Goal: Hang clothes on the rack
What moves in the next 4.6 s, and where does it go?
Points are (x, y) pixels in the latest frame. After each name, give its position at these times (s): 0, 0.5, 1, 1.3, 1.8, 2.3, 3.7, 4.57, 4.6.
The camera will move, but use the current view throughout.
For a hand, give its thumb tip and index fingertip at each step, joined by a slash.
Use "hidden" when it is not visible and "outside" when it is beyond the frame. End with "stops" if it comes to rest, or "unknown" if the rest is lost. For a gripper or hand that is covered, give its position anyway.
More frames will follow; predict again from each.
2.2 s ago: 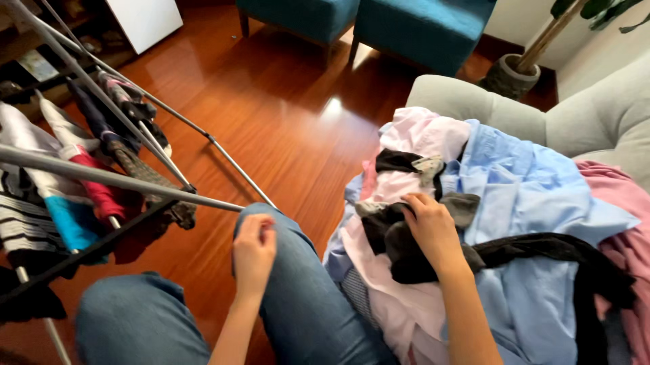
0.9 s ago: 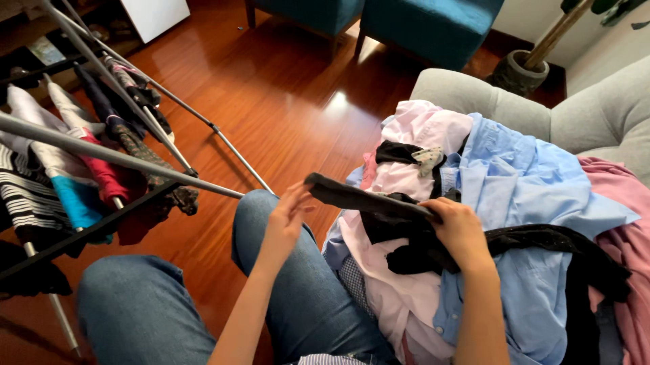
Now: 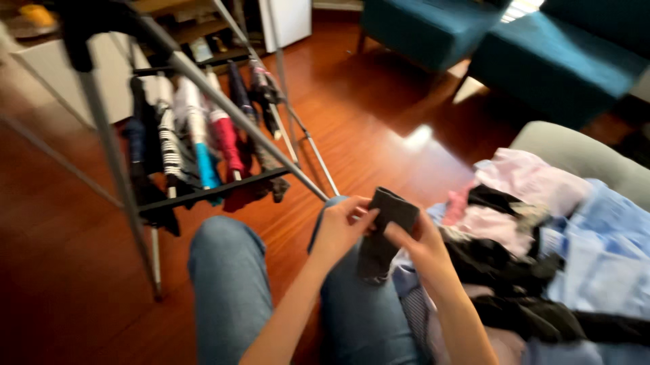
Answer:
dark gray sock: (384, 231) (381, 195) (346, 128) (299, 106) (268, 105) (269, 105) (274, 118) stops
left hand: (376, 212)/(376, 205) (330, 198)/(340, 187) (268, 152)/(272, 154) (268, 152)/(274, 153) (269, 154)/(272, 157) (279, 160)/(285, 155) (288, 166)/(289, 164) (369, 248)/(386, 245) (377, 250)/(394, 246)
right hand: (388, 229)/(395, 208) (387, 198)/(391, 205) (350, 131)/(348, 121) (300, 105)/(307, 103) (276, 136)/(275, 140) (279, 125)/(279, 125) (310, 125)/(303, 123) (486, 281)/(492, 251) (488, 284)/(494, 256)

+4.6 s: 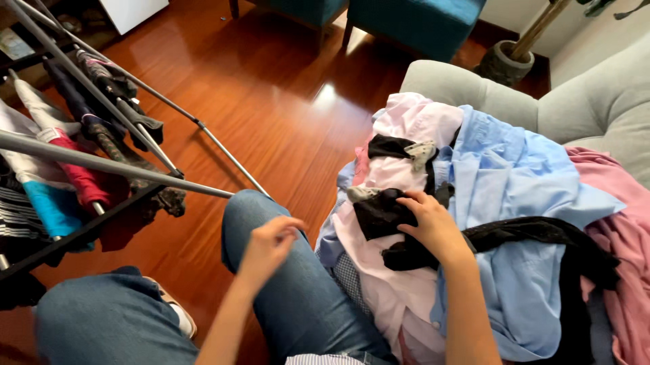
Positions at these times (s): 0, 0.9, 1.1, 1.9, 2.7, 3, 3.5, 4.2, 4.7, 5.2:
plain black sock: (384, 211) (388, 210) (393, 209) (345, 178) (290, 230) (292, 224) (266, 216) (270, 166) (131, 129) (138, 133)
left hand: (291, 237)/(305, 228) (342, 216)/(356, 201) (374, 235)/(380, 218) (315, 193)/(320, 166) (299, 245)/(278, 196) (271, 229)/(268, 221) (225, 213)/(220, 206) (141, 206)/(139, 193) (132, 167)/(127, 155) (135, 164)/(120, 138)
right hand: (400, 229)/(399, 202) (423, 218)/(423, 207) (419, 219)/(416, 206) (439, 210)/(436, 205) (305, 215)/(309, 173) (313, 212)/(317, 188) (297, 229)/(298, 196) (269, 122)/(267, 115) (151, 133)/(143, 123) (172, 160)/(178, 157)

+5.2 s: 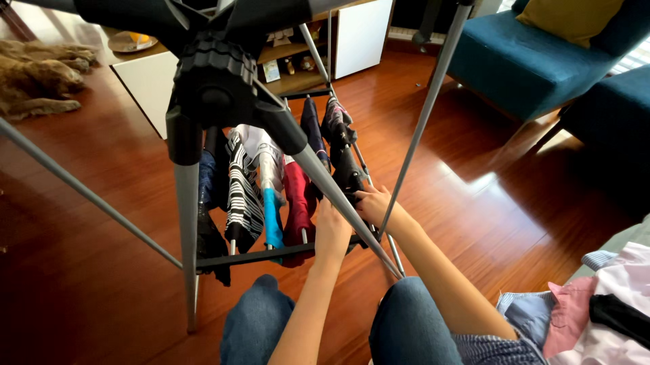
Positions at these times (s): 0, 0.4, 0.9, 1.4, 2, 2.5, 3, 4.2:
small light gray dotted sock: outside outside outside outside outside (392, 321) (397, 319) outside
left hand: (339, 213)/(341, 187) (344, 226)/(353, 210) (351, 225)/(358, 216) (347, 228)/(352, 231) (400, 292)/(421, 288) (418, 285)/(430, 278) (424, 288)/(437, 279) outside
right hand: (355, 213)/(359, 212) (365, 204)/(365, 198) (356, 182)/(353, 177) (392, 202)/(392, 191) (406, 329)/(411, 323) (400, 342)/(404, 329) (407, 323)/(409, 320) outside

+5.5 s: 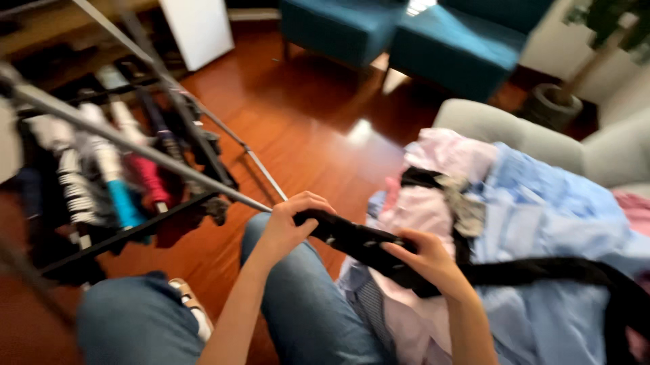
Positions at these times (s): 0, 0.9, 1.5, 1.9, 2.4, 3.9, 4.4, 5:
black patterned sock with cream toe: (366, 246) (316, 183) (265, 151) (213, 139) (213, 163) (223, 171) (232, 186) (227, 168)
left hand: (316, 224)/(334, 213) (232, 202)/(237, 177) (172, 185)/(181, 184) (179, 185)/(187, 185) (205, 185)/(209, 177) (231, 196)/(222, 185) (223, 186)/(220, 176) (226, 188)/(208, 169)
right hand: (387, 249)/(388, 245) (361, 171)/(357, 162) (267, 141)/(274, 120) (205, 133)/(214, 123) (227, 153)/(229, 147) (226, 160)/(227, 154) (242, 176)/(243, 173) (229, 171)/(226, 162)

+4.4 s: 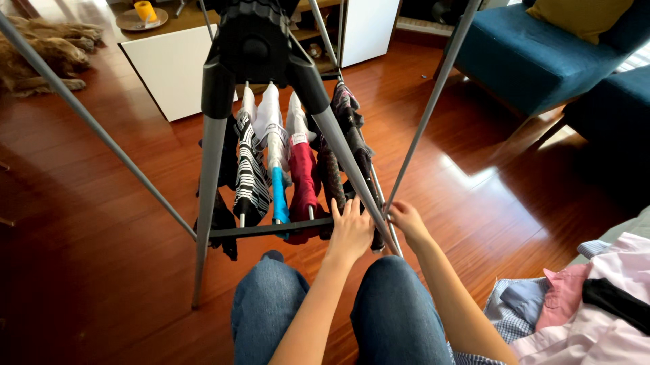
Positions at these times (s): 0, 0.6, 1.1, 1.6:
black patterned sock with cream toe: (376, 215) (381, 197) (370, 200) (373, 204)
left hand: (374, 216)/(373, 203) (373, 217)/(365, 191) (370, 211)/(371, 204) (376, 219)/(378, 215)

